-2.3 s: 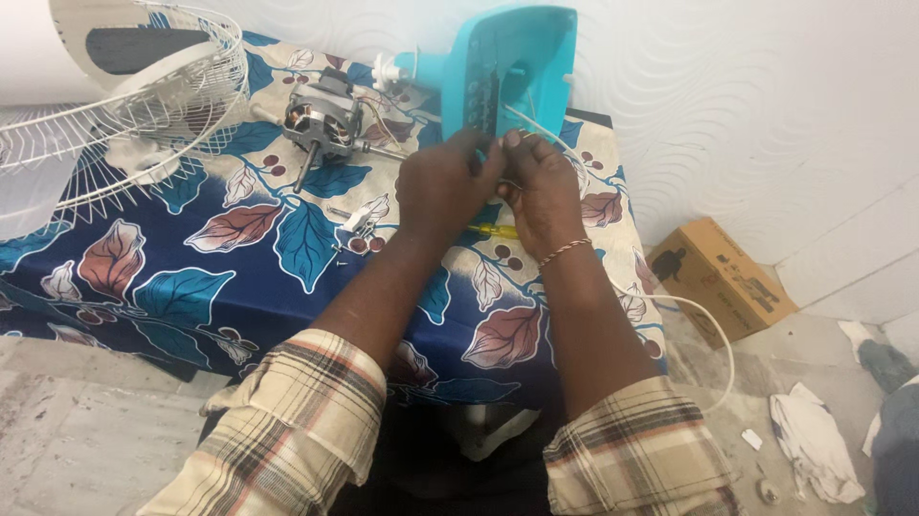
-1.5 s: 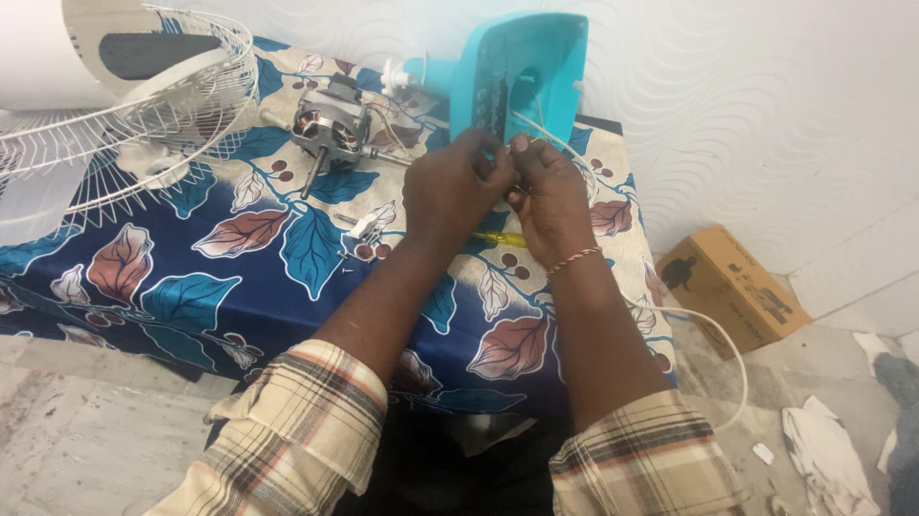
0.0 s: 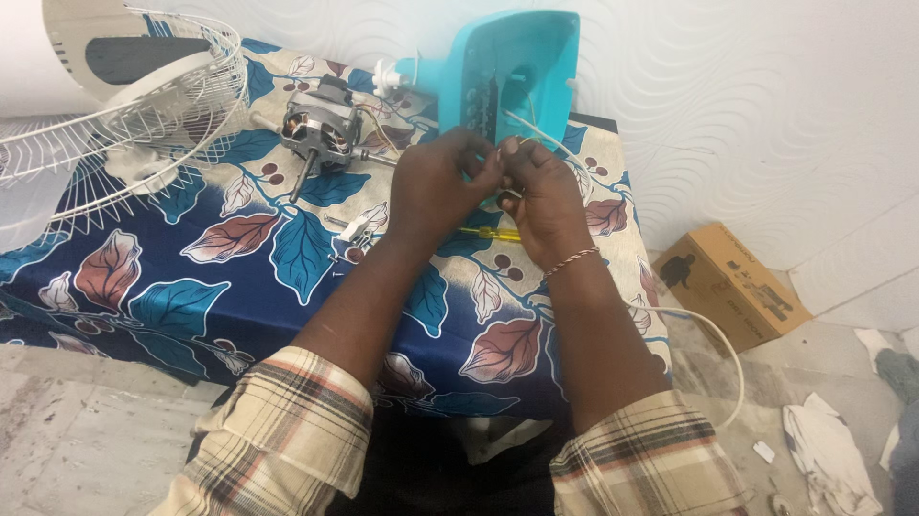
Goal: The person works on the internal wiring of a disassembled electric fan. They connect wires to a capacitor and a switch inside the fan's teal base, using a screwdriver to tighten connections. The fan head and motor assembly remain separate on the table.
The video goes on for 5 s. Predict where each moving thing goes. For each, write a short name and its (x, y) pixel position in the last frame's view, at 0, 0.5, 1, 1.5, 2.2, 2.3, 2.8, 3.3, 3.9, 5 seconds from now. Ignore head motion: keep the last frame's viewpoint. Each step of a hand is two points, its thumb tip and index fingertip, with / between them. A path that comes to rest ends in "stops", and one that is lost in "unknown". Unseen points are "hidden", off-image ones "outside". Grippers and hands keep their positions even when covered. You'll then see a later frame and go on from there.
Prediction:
left hand: (503, 157)/(486, 153) (494, 159)/(473, 150) (489, 151)/(484, 153) (487, 147)/(486, 154) (488, 148)/(480, 145) (488, 150)/(479, 144) (486, 150)/(471, 144) (483, 143)/(480, 153) (496, 148)/(472, 141) (484, 156)/(467, 145)
right hand: (511, 143)/(508, 157) (506, 145)/(502, 156) (507, 136)/(503, 147) (507, 134)/(499, 144) (504, 133)/(496, 143) stops

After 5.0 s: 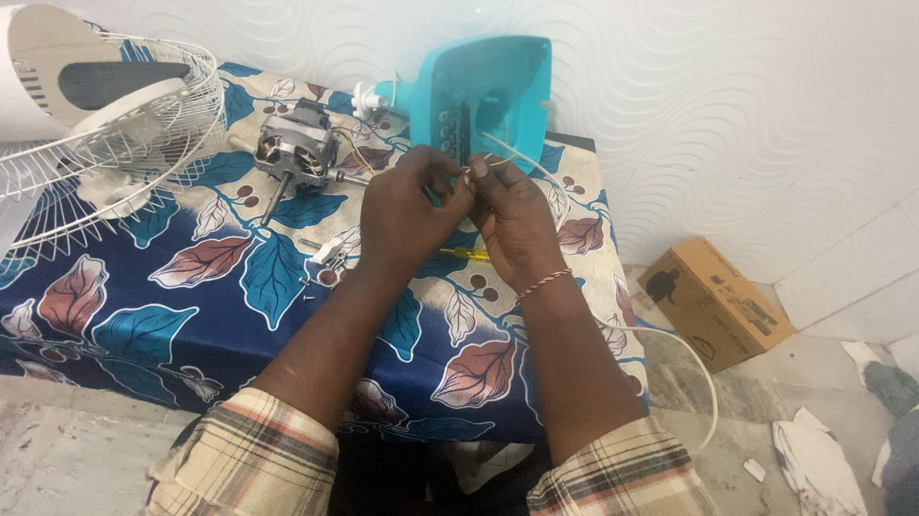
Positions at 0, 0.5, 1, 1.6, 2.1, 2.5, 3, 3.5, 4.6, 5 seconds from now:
white cylindrical capacitor with wires: hidden hidden (483, 199) (475, 192) (480, 232) (478, 229) (484, 233) hidden hidden hidden
left hand: (465, 184)/(448, 173) (465, 178)/(449, 172) (463, 178)/(450, 171) (471, 179)/(456, 172) (474, 192)/(472, 181) (463, 188)/(477, 177) (485, 201)/(501, 178) (502, 214)/(524, 202) (504, 218)/(519, 207) (505, 215)/(516, 206)
right hand: (480, 165)/(473, 166) (474, 168)/(468, 174) (496, 159)/(497, 179) (475, 177)/(475, 183) (486, 177)/(478, 184) (490, 178)/(485, 183) (497, 194)/(491, 201) (525, 226)/(536, 219) (533, 220)/(530, 220) (523, 222)/(529, 213)

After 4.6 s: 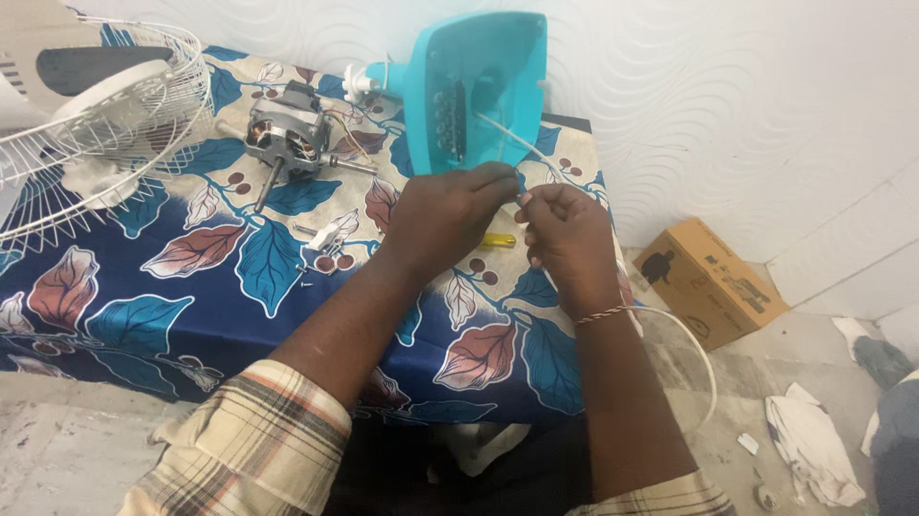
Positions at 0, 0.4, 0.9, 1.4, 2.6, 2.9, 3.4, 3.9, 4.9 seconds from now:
right hand: (525, 201)/(523, 202) (516, 203)/(522, 194) (526, 191)/(518, 197) (519, 199)/(520, 203) (536, 191)/(522, 213) (526, 195)/(515, 214) (516, 203)/(523, 191) (539, 180)/(523, 201) (519, 193)/(512, 206)

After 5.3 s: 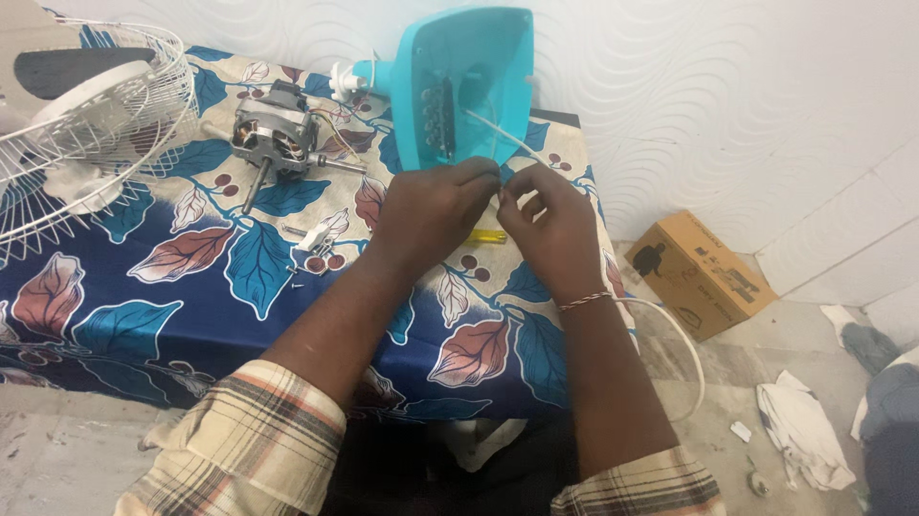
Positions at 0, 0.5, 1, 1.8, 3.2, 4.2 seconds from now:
right hand: (502, 201)/(511, 193) (522, 188)/(515, 188) (515, 185)/(511, 196) (517, 178)/(505, 205) (510, 185)/(512, 187) (507, 193)/(514, 181)

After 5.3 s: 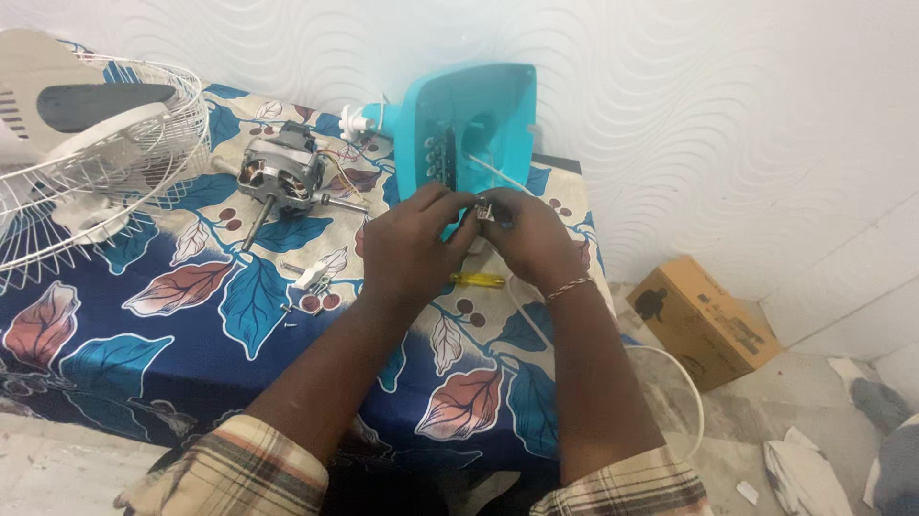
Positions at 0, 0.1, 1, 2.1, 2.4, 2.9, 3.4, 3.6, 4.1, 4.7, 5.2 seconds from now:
white cylindrical capacitor with wires: (478, 241) (479, 238) (491, 184) (493, 163) (490, 158) (485, 157) (488, 156) (487, 158) (475, 160) stops
teal plastic fan base: (464, 136) (464, 136) (464, 136) (464, 136) (464, 136) (464, 136) (477, 172) (478, 173) (464, 169) stops
left hand: (475, 214)/(472, 198) (474, 215)/(471, 195) (483, 217)/(477, 203) (480, 128)/(485, 119) (472, 143)/(477, 120) (463, 136)/(465, 112) (467, 135)/(462, 114) (468, 139)/(462, 118) (455, 145)/(448, 126) (455, 150)/(453, 133) (456, 150)/(455, 136)
right hand: (479, 224)/(480, 201) (481, 219)/(482, 199) (508, 163)/(506, 171) (511, 170)/(514, 161) (512, 170)/(510, 162) (506, 166)/(506, 155) (515, 187)/(509, 186) (524, 186)/(548, 183) (359, 303)/(361, 298) (356, 299)/(353, 298) (372, 276)/(347, 261)

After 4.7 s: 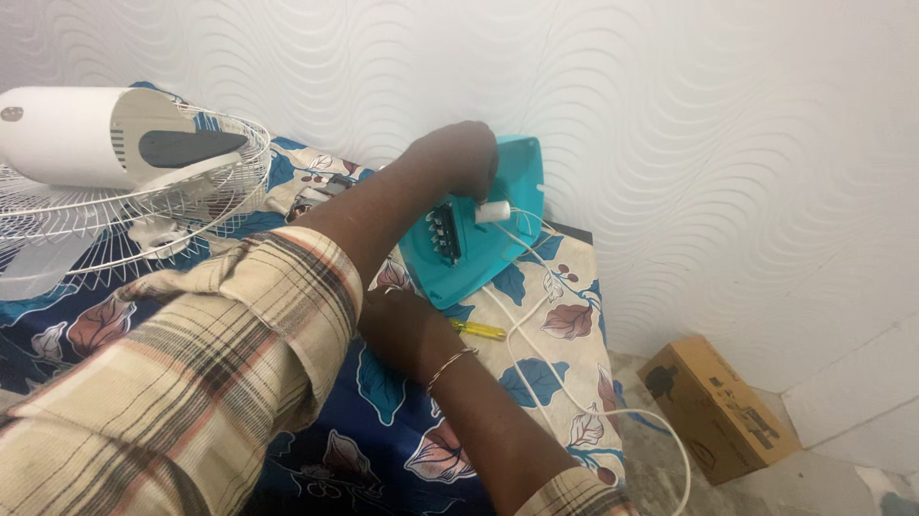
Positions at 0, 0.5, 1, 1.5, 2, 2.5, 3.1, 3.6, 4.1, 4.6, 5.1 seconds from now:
white cylindrical capacitor with wires: (492, 212) (494, 213) (492, 214) (494, 217) (488, 219) (480, 220) (480, 216) (479, 216) (478, 216) (477, 221) (473, 224)
right hand: (372, 324)/(370, 323) (387, 303)/(367, 287) (405, 288)/(388, 272) (385, 323)/(384, 317) (515, 209)/(514, 192) (494, 210)/(499, 198) (487, 206)/(497, 195) (487, 202)/(498, 192) (484, 202)/(496, 195) (483, 206)/(492, 198) (482, 207)/(486, 198)

